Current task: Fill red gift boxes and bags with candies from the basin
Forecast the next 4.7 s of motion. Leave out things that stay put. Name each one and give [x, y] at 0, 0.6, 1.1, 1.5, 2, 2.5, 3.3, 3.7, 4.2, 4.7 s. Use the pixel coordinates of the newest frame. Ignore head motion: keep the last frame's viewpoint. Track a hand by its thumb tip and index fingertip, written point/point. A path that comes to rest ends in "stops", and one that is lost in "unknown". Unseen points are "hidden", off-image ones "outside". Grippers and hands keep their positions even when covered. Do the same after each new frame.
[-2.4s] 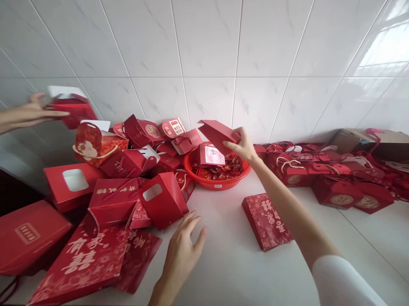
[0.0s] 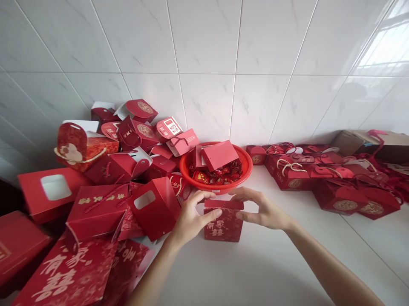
handful of wrapped candies: hidden hidden hidden [227, 163] [235, 159] stops
left hand: [220, 208]/[216, 197] [221, 205]/[219, 196] [215, 184]/[219, 184] [219, 185]/[217, 182] [221, 166]/[221, 164] [226, 154]/[227, 156] [218, 169]/[221, 167] [223, 161]/[222, 160] [225, 151]/[225, 152] [228, 146]/[228, 150]
right hand: [235, 216]/[227, 199] [234, 179]/[230, 181] [224, 173]/[224, 173] [226, 161]/[225, 161] [232, 153]/[233, 155] [232, 155]/[233, 154] [232, 154]/[232, 152] [233, 154]/[234, 153] [232, 153]/[234, 152] [231, 151]/[231, 150]

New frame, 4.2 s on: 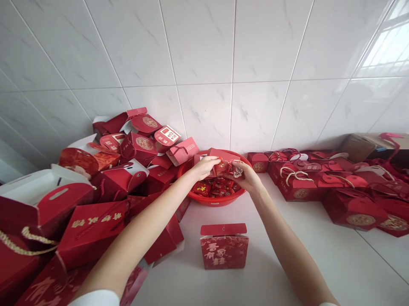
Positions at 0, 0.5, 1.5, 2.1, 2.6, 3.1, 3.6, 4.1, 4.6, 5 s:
red patterned gift bag: [224, 247] [224, 247] [224, 247] [228, 246] [225, 226] [227, 228] stops
handful of wrapped candies: [235, 170] [234, 169] [233, 171] [233, 171] [230, 183] [228, 195] [227, 201] [232, 198] [233, 204] hidden
left hand: [224, 160]/[224, 161] [226, 156]/[227, 160] [226, 172]/[219, 164] [216, 235]/[225, 228] [213, 208]/[215, 200] [216, 212]/[223, 205] [223, 221]/[224, 199] [224, 224]/[222, 200] [224, 223]/[224, 201] [223, 221]/[225, 202]
right hand: [231, 162]/[233, 161] [228, 162]/[229, 161] [227, 168]/[230, 164] [241, 170]/[245, 163] [237, 181]/[238, 173] [233, 196]/[229, 190] [230, 201]/[223, 199] [223, 208]/[218, 210] [220, 181]/[220, 195] [227, 185]/[227, 191]

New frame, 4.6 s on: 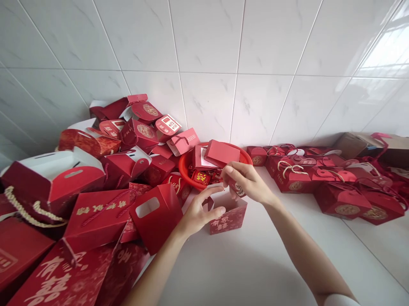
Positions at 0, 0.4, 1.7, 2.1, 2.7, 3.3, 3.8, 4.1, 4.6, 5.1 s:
red patterned gift bag: [228, 214] [228, 213] [230, 214] [353, 217] [364, 220] [380, 225] stops
red gift bag with window: [223, 153] [223, 153] [223, 153] [223, 153] [223, 153] [223, 154] [223, 149] [243, 190] [222, 223] [222, 224]
left hand: [225, 208]/[226, 189] [225, 206]/[226, 189] [220, 199]/[222, 192] [225, 208]/[228, 205] [227, 212]/[231, 214] [225, 214]/[231, 217] [219, 208]/[225, 205] [198, 197]/[199, 189] [208, 208]/[215, 207] [213, 210]/[218, 203]
right hand: [226, 167]/[224, 181] [231, 171]/[230, 178] [237, 199]/[232, 201] [384, 212]/[380, 209] unknown

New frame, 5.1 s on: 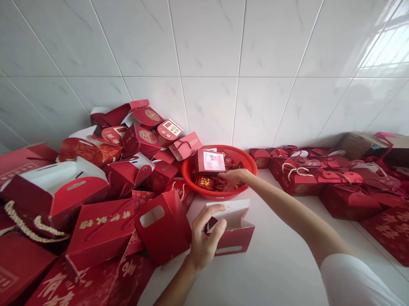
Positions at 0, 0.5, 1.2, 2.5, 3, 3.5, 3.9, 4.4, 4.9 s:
handful of wrapped candies: hidden [218, 181] [234, 164] [234, 166] [242, 160] [246, 160] [243, 160] [237, 161] [241, 161]
left hand: [221, 218]/[226, 210] [221, 218]/[227, 210] [214, 170]/[216, 170] [228, 168]/[228, 171] [219, 176]/[217, 176] [209, 176]/[211, 167] [213, 176]/[216, 173] [230, 163]/[234, 156] [236, 151]/[238, 159]
right hand: [223, 190]/[217, 180] [220, 187]/[212, 180] [231, 168]/[228, 158] [233, 162]/[231, 161] [243, 152]/[245, 155] [245, 151]/[246, 154] [243, 152]/[242, 153] [239, 152]/[238, 153] [241, 152]/[241, 150]

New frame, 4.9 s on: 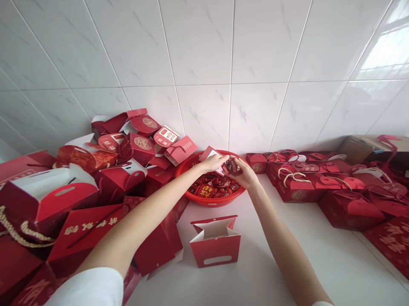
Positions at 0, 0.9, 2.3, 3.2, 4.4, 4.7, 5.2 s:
red gift bag with window: [215, 244] [215, 244] [215, 244] [224, 223] [224, 223] [224, 221] [225, 226]
handful of wrapped candies: [233, 167] [241, 164] [239, 170] [230, 191] hidden hidden hidden
left hand: [229, 156]/[231, 164] [223, 194]/[230, 190] [223, 171]/[223, 168] [221, 213]/[220, 195] [220, 212]/[222, 195] [217, 206]/[220, 197] [217, 201]/[212, 179]
right hand: [233, 158]/[234, 156] [241, 156]/[243, 156] [239, 165]/[243, 161] [220, 196]/[217, 196] [218, 194]/[214, 195] [233, 193]/[230, 186] [240, 205]/[232, 199]

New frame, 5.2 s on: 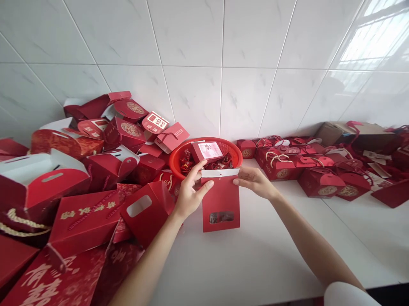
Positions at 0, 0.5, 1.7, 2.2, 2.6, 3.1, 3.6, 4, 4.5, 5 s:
red gift bag with window: [220, 202] [221, 200] hidden [342, 202] stops
red gift bag with window: [148, 212] [148, 212] [148, 212] [148, 212] [148, 212] [193, 223] [204, 217] [209, 211] [209, 208] [211, 214]
left hand: [213, 180]/[207, 162] [212, 184]/[215, 183] [213, 208]/[219, 204] [184, 203]/[191, 199] [181, 211]/[185, 201] [182, 202]/[179, 198] [186, 208]/[191, 205] [201, 196]/[198, 173] [203, 190]/[205, 178] [203, 192]/[207, 188]

